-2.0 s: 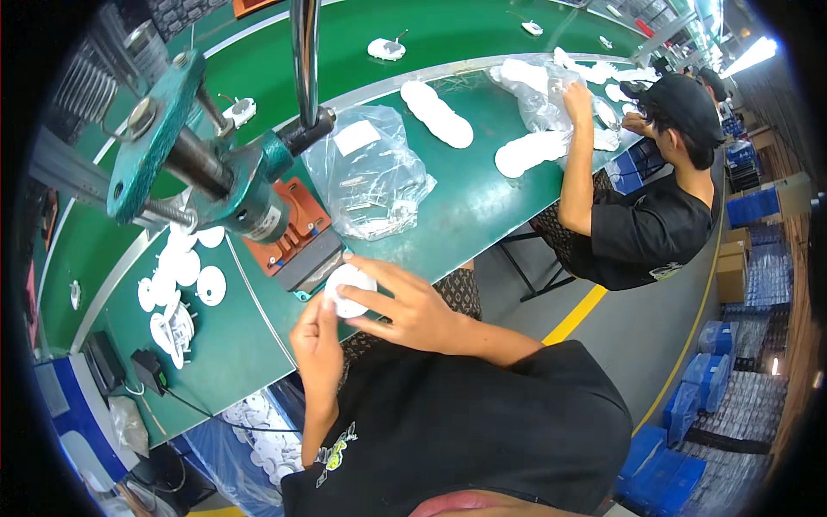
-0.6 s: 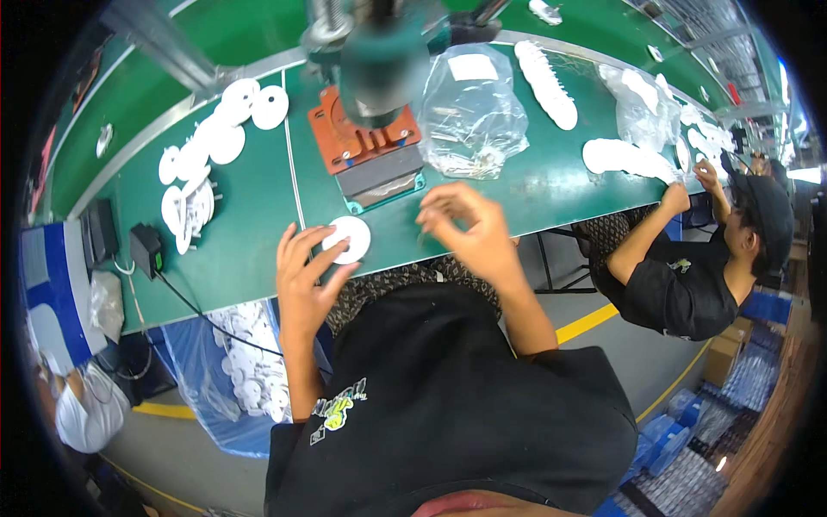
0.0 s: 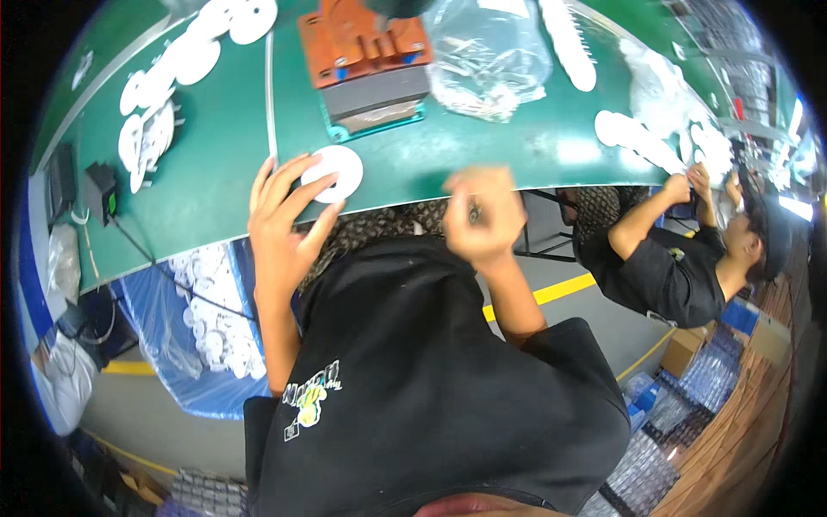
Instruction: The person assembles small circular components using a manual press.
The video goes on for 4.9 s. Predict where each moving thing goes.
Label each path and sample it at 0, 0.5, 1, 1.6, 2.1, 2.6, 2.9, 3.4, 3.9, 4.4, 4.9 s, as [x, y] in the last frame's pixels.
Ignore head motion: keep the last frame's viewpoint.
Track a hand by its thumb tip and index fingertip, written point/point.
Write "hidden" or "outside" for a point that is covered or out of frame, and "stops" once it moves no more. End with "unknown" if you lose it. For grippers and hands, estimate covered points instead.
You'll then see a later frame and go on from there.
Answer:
press lever with red knob: hidden hidden hidden hidden hidden outside [718, 120] outside stops
white plastic disc: [332, 173] [339, 171] [338, 174] [335, 176] [353, 174] [366, 34] [368, 28] [364, 45] [434, 143] [581, 86] [585, 81]
small metal pin: hidden hidden [369, 192] [343, 187] hidden hidden hidden hidden hidden hidden hidden
left hand: [331, 206]/[329, 179] [336, 204]/[331, 179] [344, 204]/[339, 178] [346, 204]/[337, 184] [343, 214]/[341, 191] [376, 73]/[347, 27] [383, 70]/[354, 18] [352, 81]/[354, 54] [393, 158]/[397, 146] [233, 55]/[224, 30] [237, 56]/[237, 42]
right hand: [455, 178]/[455, 176] [492, 80]/[493, 71] [380, 197]/[368, 175] [355, 185]/[349, 174] [426, 170]/[425, 143] unknown

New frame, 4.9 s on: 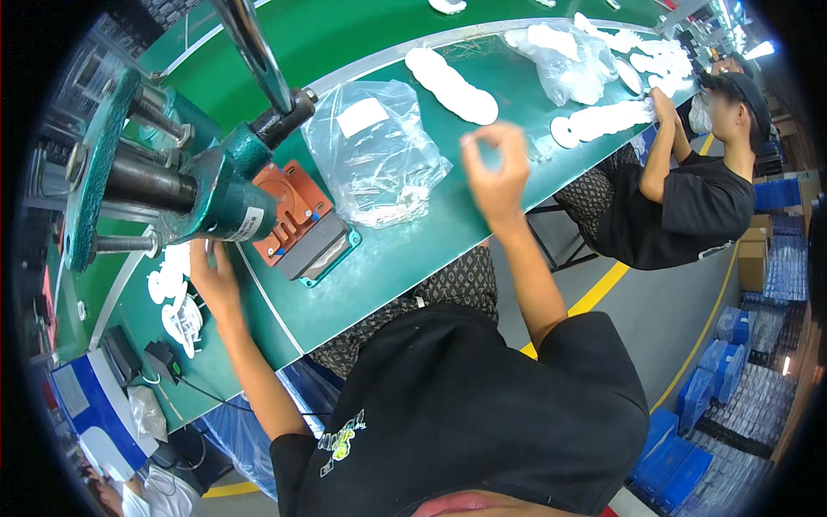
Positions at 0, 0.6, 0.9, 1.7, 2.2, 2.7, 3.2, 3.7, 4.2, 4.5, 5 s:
press lever with red knob: [252, 45] hidden hidden hidden hidden hidden [206, 28] stops
white plastic disc: hidden [293, 296] [312, 301] [316, 305] [307, 277] [281, 206] [288, 224] [470, 173] [482, 114] stops
left hand: [217, 242]/[211, 231] [313, 316]/[297, 293] [331, 307]/[313, 292] [336, 316]/[319, 295] [317, 307]/[311, 289] [306, 221]/[276, 199] [305, 243]/[277, 221] [210, 293]/[234, 277] [218, 192]/[214, 177] [214, 206]/[210, 197] [278, 305]/[262, 288]
right hand: [457, 147]/[473, 130] [377, 187]/[371, 175] [397, 191]/[396, 181] [335, 312]/[322, 302] [390, 272]/[385, 236] unknown

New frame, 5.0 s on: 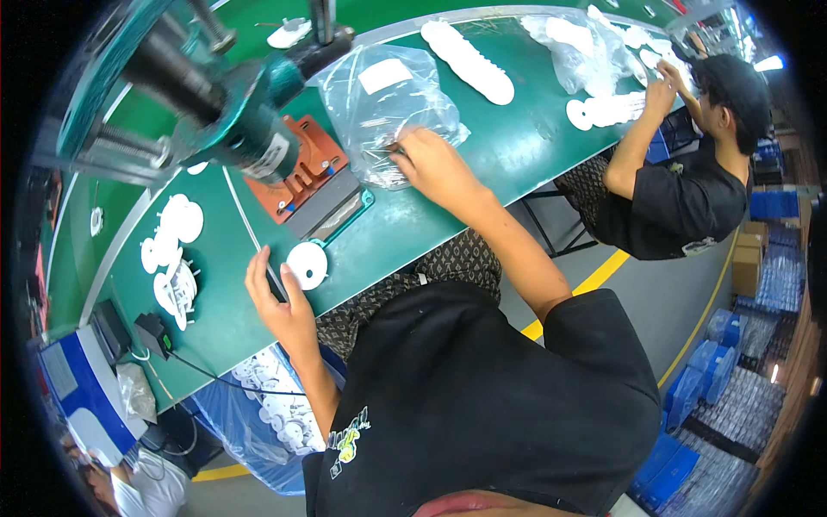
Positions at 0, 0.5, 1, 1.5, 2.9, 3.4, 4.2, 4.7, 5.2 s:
press lever with red knob: [323, 16] [323, 16] [323, 16] [323, 16] outside [437, 59] outside stops
white plastic disc: [306, 265] [315, 268] [324, 262] [323, 262] [290, 155] [299, 152] [387, 229] [507, 91] [501, 88]
small metal pin: hidden [410, 148] [348, 276] [328, 267] hidden hidden hidden hidden hidden
left hand: [278, 270]/[263, 251] [327, 279]/[306, 259] [342, 275]/[316, 255] [345, 272]/[320, 255] [319, 176]/[279, 149] [312, 171]/[285, 141] [382, 256]/[376, 226] [224, 172]/[221, 160] [218, 174]/[213, 162]
right hand: [394, 158]/[395, 147] [423, 163]/[416, 155] [354, 273]/[343, 257] [337, 264]/[331, 258] unknown

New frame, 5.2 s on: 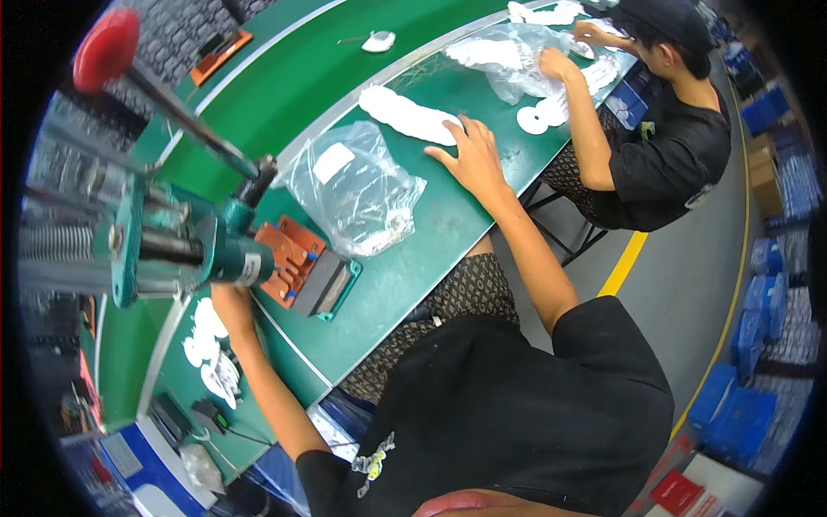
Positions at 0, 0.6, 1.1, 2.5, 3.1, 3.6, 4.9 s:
press lever with red knob: [187, 119] [187, 119] [187, 119] [187, 119] [187, 119] [187, 119] [274, 170]
white plastic disc: hidden [322, 336] [320, 338] [336, 343] [323, 345] [277, 278] [273, 245]
small metal pin: hidden hidden [382, 211] [341, 332] hidden hidden hidden
left hand: [236, 275]/[229, 265] [313, 323]/[286, 315] [345, 334]/[300, 326] [361, 355]/[331, 321] [341, 350]/[322, 330] [292, 287]/[272, 265] [293, 261]/[260, 242]
right hand: [434, 145]/[451, 126] [382, 220]/[374, 216] [387, 220]/[383, 213] [351, 332]/[344, 328] [368, 317]/[351, 302] [356, 304]/[346, 290] [362, 302]/[355, 294]

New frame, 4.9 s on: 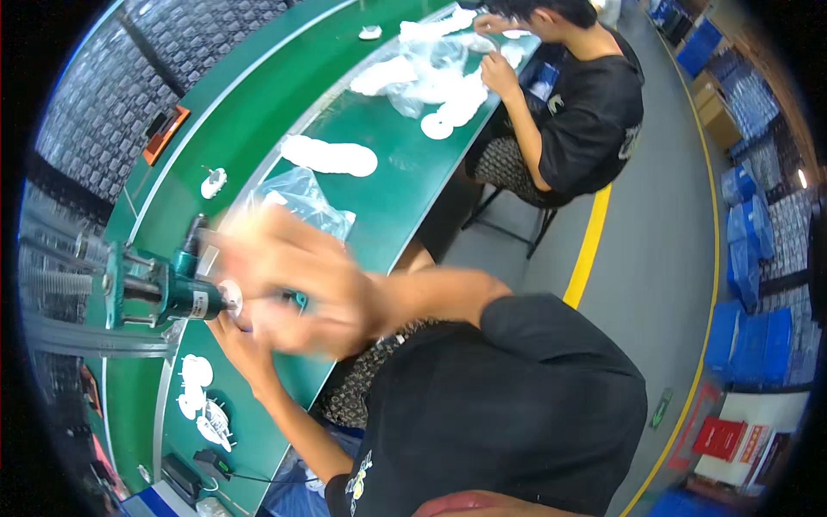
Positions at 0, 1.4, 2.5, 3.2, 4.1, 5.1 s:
press lever with red knob: [211, 233] [144, 195] stops
white plastic disc: [229, 299] [369, 164] [362, 163] stops
white plastic disc: hidden hidden [207, 371] [279, 385] [284, 392] [239, 296]
small metal pin: hidden hidden hidden [327, 322] [280, 386] hidden
left hand: [250, 310]/[219, 299] [212, 372]/[188, 365] [215, 366]/[210, 364] [299, 390]/[291, 382] [312, 381]/[274, 384] [270, 292]/[240, 289]
right hand: [245, 302]/[243, 298] [364, 188]/[373, 147] [326, 260]/[320, 257] [333, 320]/[325, 317] [299, 382]/[287, 377] [237, 217]/[216, 178]

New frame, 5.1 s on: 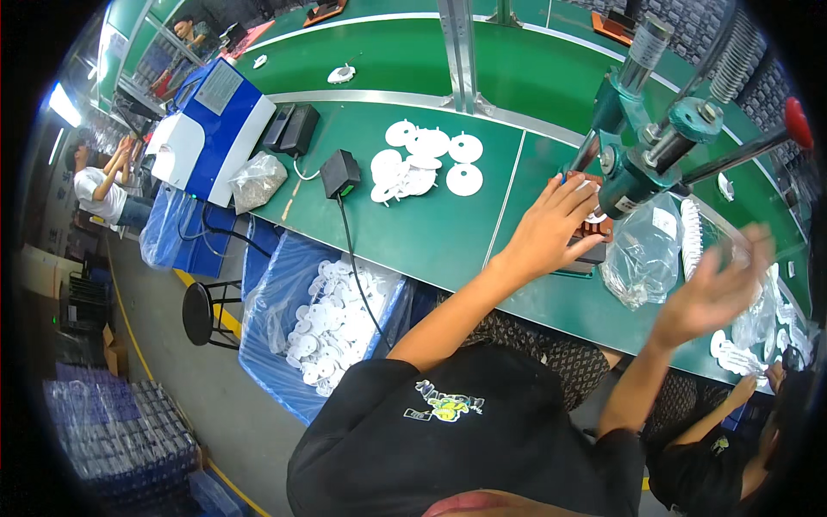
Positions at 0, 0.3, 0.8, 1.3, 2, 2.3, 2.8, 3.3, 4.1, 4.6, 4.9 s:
press lever with red knob: [737, 158] [738, 170] [733, 181] [712, 127] stops
white plastic disc: [594, 211] [598, 208] [584, 212] [571, 307] [687, 304] [694, 300] stops
white plastic disc: [464, 180] [464, 180] [464, 180] [464, 180] [453, 173] [458, 191] [519, 275] [534, 281] [521, 271] [530, 276] [538, 272]
small metal pin: hidden hidden hidden hidden hidden hidden hidden [595, 293] [540, 278] [531, 281] hidden
left hand: [600, 242]/[595, 206] [598, 239]/[594, 193] [583, 231]/[589, 201] [546, 298]/[562, 302] [456, 178]/[449, 158] [447, 181]/[444, 176] [514, 294]/[518, 249] [532, 308]/[541, 270] [520, 295]/[531, 273] [522, 297]/[531, 276] [531, 299]/[547, 282]

